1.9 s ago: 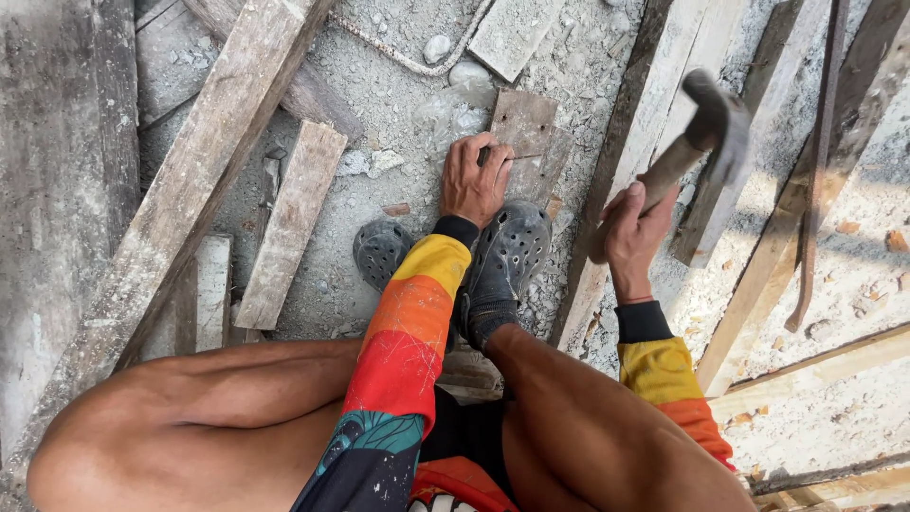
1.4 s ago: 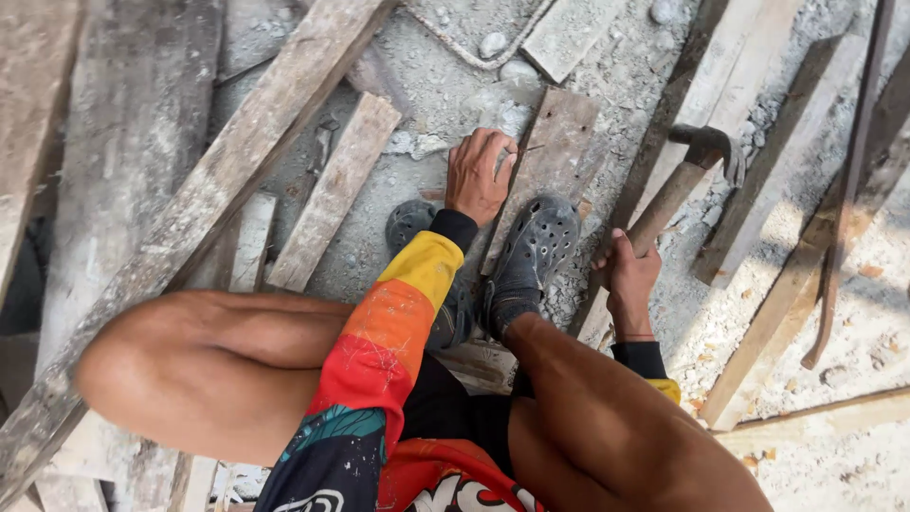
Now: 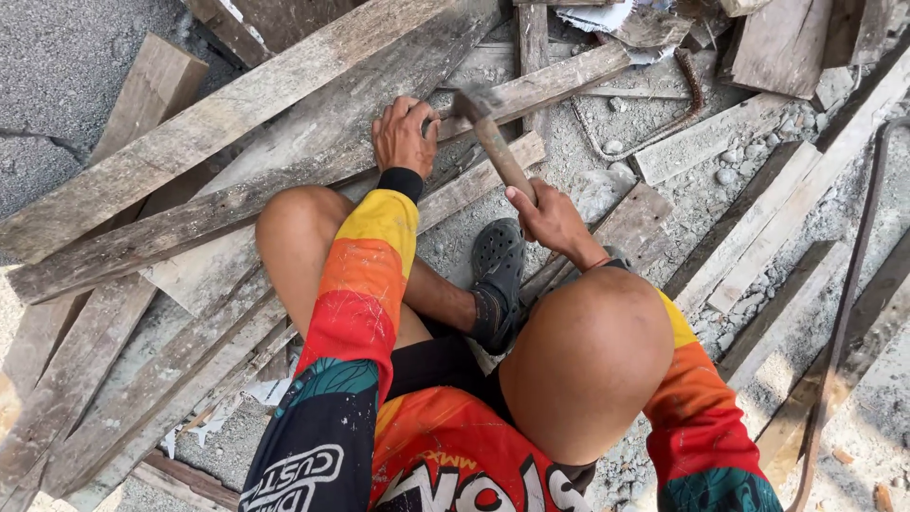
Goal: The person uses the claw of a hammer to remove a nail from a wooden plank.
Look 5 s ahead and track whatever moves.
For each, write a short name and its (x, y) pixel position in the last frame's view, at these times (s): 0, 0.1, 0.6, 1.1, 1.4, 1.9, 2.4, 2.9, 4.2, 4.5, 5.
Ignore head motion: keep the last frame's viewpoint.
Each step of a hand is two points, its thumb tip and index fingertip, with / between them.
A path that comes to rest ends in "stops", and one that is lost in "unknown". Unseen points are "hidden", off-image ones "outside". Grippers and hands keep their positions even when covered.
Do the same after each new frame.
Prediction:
claw hammer with wooden handle: (498, 148) (504, 140) (514, 142) (505, 149) (508, 145) (520, 141) (501, 144) (505, 141) (509, 139) (511, 142) (527, 148)
right hand: (515, 190)/(518, 215) (514, 189)/(520, 215) (520, 185)/(523, 214) (513, 189)/(514, 220) (520, 189)/(520, 219) (524, 190)/(524, 202) (518, 184)/(525, 204) (518, 185)/(523, 210) (526, 179)/(522, 208) (529, 188)/(526, 212) (526, 205)/(543, 215)

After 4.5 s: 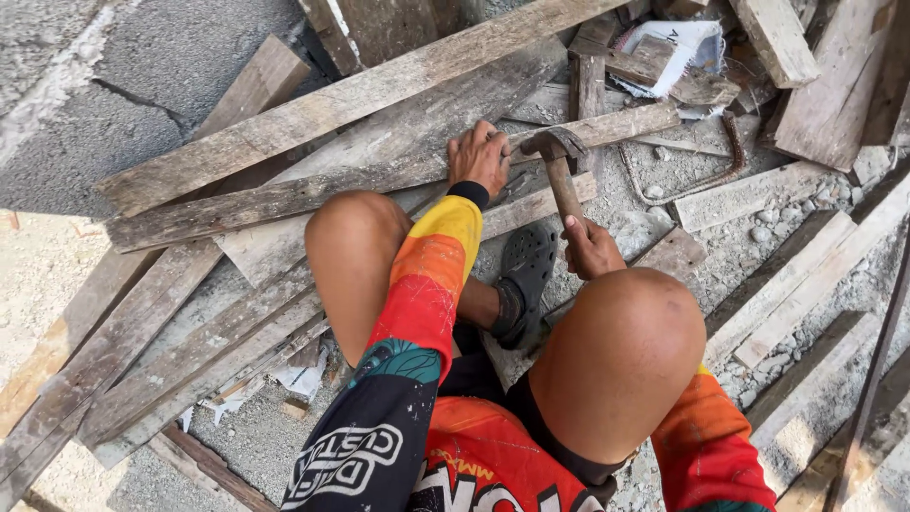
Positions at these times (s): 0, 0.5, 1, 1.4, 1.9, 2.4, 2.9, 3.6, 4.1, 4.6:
claw hammer with wooden handle: (560, 179) (574, 187) (586, 192) (755, 102) (556, 201) (534, 189) (556, 180) (549, 180) (538, 185) (547, 182)
right hand: (572, 222)/(565, 245) (566, 238)/(580, 250) (582, 247)/(597, 255) (724, 183)/(763, 167) (522, 241)/(526, 242) (529, 233)/(526, 248) (541, 229)/(535, 240) (533, 227)/(532, 236) stops

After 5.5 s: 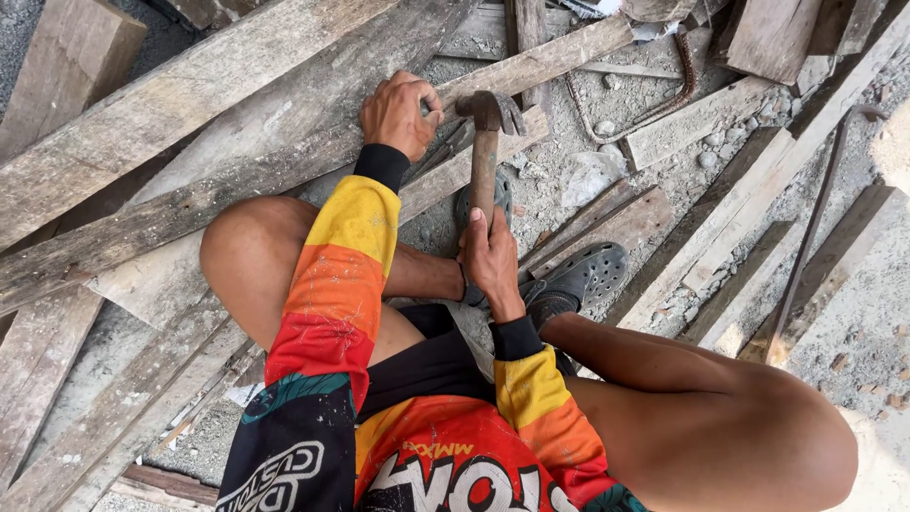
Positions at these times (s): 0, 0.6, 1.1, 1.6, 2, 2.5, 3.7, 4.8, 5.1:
claw hammer with wooden handle: (485, 156) (484, 159) (483, 158) (482, 158) (474, 146) (487, 149) (494, 146) (482, 135) (484, 139)
left hand: (432, 116)/(426, 120) (432, 113)/(425, 118) (431, 110)/(424, 117) (435, 104)/(430, 108) (435, 104)/(432, 105) (433, 104)/(429, 108) (435, 98)/(429, 104) (440, 107)/(437, 105) (440, 107)/(436, 110)
right hand: (477, 212)/(472, 223) (478, 215)/(475, 227) (475, 213)/(475, 225) (471, 214)/(473, 224) (471, 201)/(477, 201) (477, 203)/(469, 213) (480, 201)/(476, 208) stops

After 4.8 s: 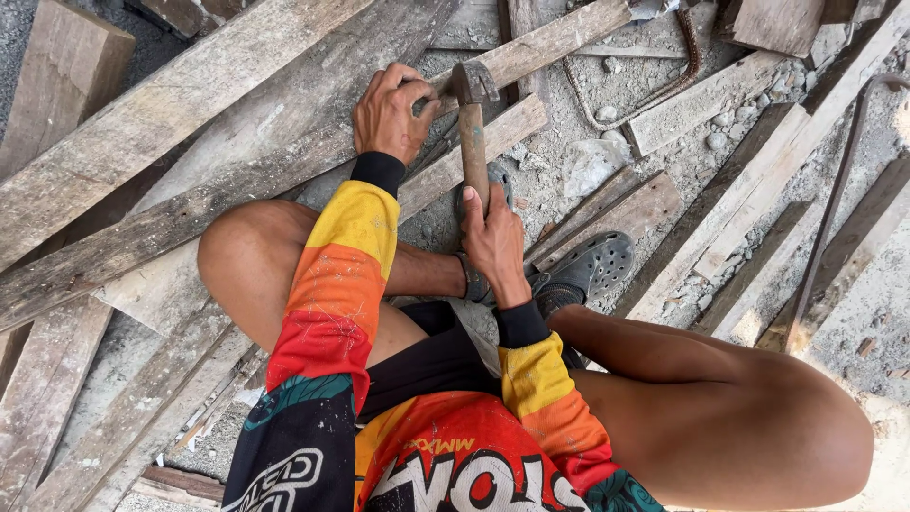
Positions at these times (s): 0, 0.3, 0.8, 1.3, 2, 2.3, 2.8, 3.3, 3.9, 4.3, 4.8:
right hand: (470, 193)/(482, 197) (470, 195)/(477, 199) (475, 194)/(476, 204) (474, 198)/(481, 200) (474, 201)/(478, 205) (482, 200)/(479, 213) (477, 198)/(476, 210) (483, 195)/(480, 206) (480, 197)/(479, 211) stops

